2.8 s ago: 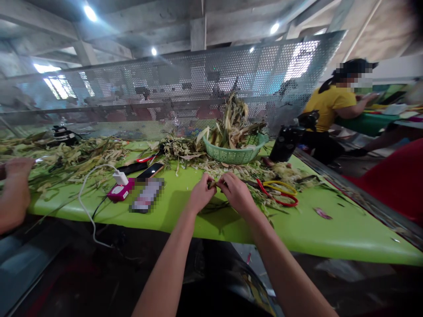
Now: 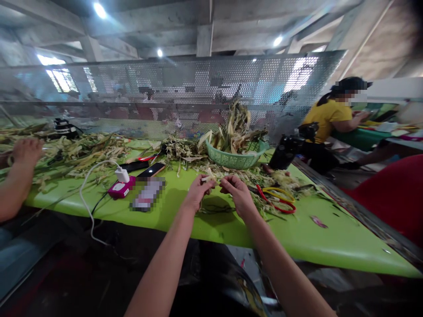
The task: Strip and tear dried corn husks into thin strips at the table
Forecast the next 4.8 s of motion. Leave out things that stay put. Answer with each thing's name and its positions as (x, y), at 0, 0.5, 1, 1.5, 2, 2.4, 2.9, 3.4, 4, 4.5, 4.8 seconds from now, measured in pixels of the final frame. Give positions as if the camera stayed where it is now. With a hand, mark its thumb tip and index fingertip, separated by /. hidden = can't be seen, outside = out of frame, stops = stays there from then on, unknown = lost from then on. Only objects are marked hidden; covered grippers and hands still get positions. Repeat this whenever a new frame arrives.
dried corn husk piece: (210, 180) (212, 179) (215, 184) (218, 186) (223, 192) (222, 186) (213, 182) (209, 183) (215, 184) (221, 187) (214, 183)
left hand: (217, 181)/(211, 180) (215, 180)/(214, 180) (218, 182)/(217, 184) (226, 191)/(227, 190) (229, 198)/(231, 197) (227, 188)/(226, 189) (213, 176)/(214, 180) (211, 176)/(210, 183) (217, 179)/(216, 185) (223, 186)/(223, 190) (211, 177)/(211, 178)

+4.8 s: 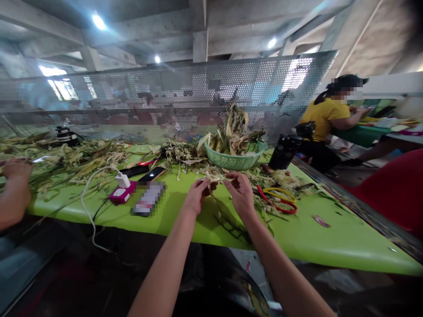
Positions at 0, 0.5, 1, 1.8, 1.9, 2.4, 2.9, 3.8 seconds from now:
dried corn husk piece: (213, 185) (212, 181) (212, 186) (209, 192) (209, 192) (204, 193) (209, 195) (214, 191)
left hand: (210, 180)/(211, 180) (214, 181)/(211, 180) (208, 177)/(208, 179) (209, 179)/(211, 180) (209, 179)/(211, 181) (209, 180)/(210, 183) (217, 183)/(218, 188) (223, 193)/(223, 195)
right hand: (225, 181)/(225, 178) (213, 186)/(216, 188) (214, 190)/(217, 192) (215, 186)/(214, 188) (215, 186)/(215, 190) (219, 185)/(221, 189) (220, 184)/(218, 185) (216, 187)/(215, 187)

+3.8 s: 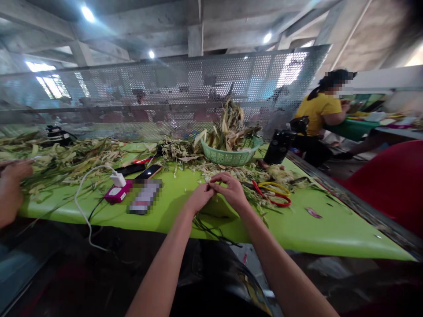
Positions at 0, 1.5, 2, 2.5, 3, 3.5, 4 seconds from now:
dried corn husk piece: (210, 188) (221, 191) (213, 191) (217, 189) (212, 184) (212, 186) (209, 181)
left hand: (219, 189)/(219, 191) (229, 197)/(230, 196) (218, 180)/(218, 182) (221, 182)/(221, 181) (212, 177)/(212, 176) (213, 178)/(211, 182) (209, 175)/(207, 175)
right hand: (212, 183)/(211, 183) (218, 180)/(221, 182) (220, 176)/(218, 176) (223, 175)/(226, 179) (221, 175)/(220, 185) (219, 178)/(223, 187) (221, 176)/(223, 180)

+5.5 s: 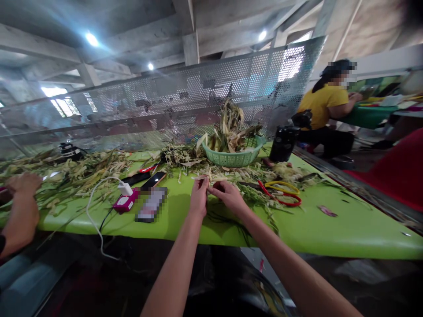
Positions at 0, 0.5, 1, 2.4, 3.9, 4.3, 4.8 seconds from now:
dried corn husk piece: (210, 186) (214, 184) (212, 185) (222, 187) (214, 184) (217, 184) (220, 185)
left hand: (208, 178)/(207, 177) (213, 180)/(212, 179) (212, 179)/(212, 185) (226, 188)/(223, 187) (217, 182)/(218, 185) (222, 183)/(222, 185) (224, 186)/(229, 188)
right hand: (210, 188)/(215, 191) (213, 187)/(216, 191) (215, 184)/(217, 186) (225, 178)/(230, 185) (220, 182)/(219, 183) (223, 179)/(223, 179) (224, 180)/(225, 181)

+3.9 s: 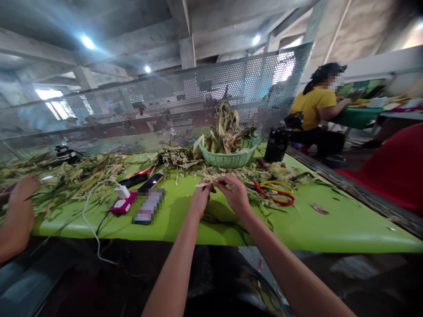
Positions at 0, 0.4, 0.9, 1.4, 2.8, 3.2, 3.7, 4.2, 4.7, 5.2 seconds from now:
dried corn husk piece: (210, 185) (213, 184) (216, 185) (213, 184) (230, 200) (228, 198) (228, 196) (217, 195) (212, 188) (206, 193)
left hand: (213, 182)/(214, 186) (218, 184)/(218, 186) (220, 187)/(225, 188) (217, 184)/(218, 185) (230, 213)/(233, 216) (221, 218)/(223, 221) (199, 217)/(206, 213) (224, 189)/(222, 183) (214, 186)/(214, 185) (207, 187)/(207, 187)
right hand: (216, 183)/(215, 183) (219, 180)/(219, 180) (220, 181)/(221, 181) (216, 182)/(215, 182) (240, 171)/(239, 175) (240, 171)/(242, 173) (242, 171)/(243, 174) (222, 182)/(223, 182) (217, 184)/(215, 181) (209, 194)/(211, 192)

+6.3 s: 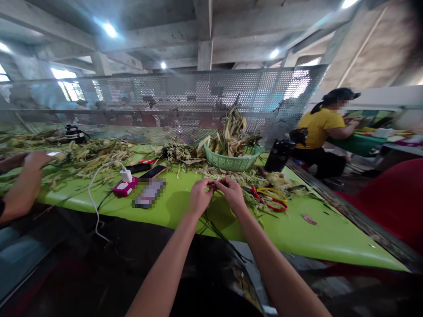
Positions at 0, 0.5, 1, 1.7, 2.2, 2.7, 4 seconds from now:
dried corn husk piece: (212, 188) (210, 190) (207, 195) (207, 193) (209, 192) (204, 192) (208, 189)
left hand: (215, 187)/(216, 183) (214, 186)/(216, 184) (213, 186)/(213, 184) (212, 186)/(211, 184) (214, 186)/(214, 184) (208, 182)/(207, 183) (210, 180)/(207, 181)

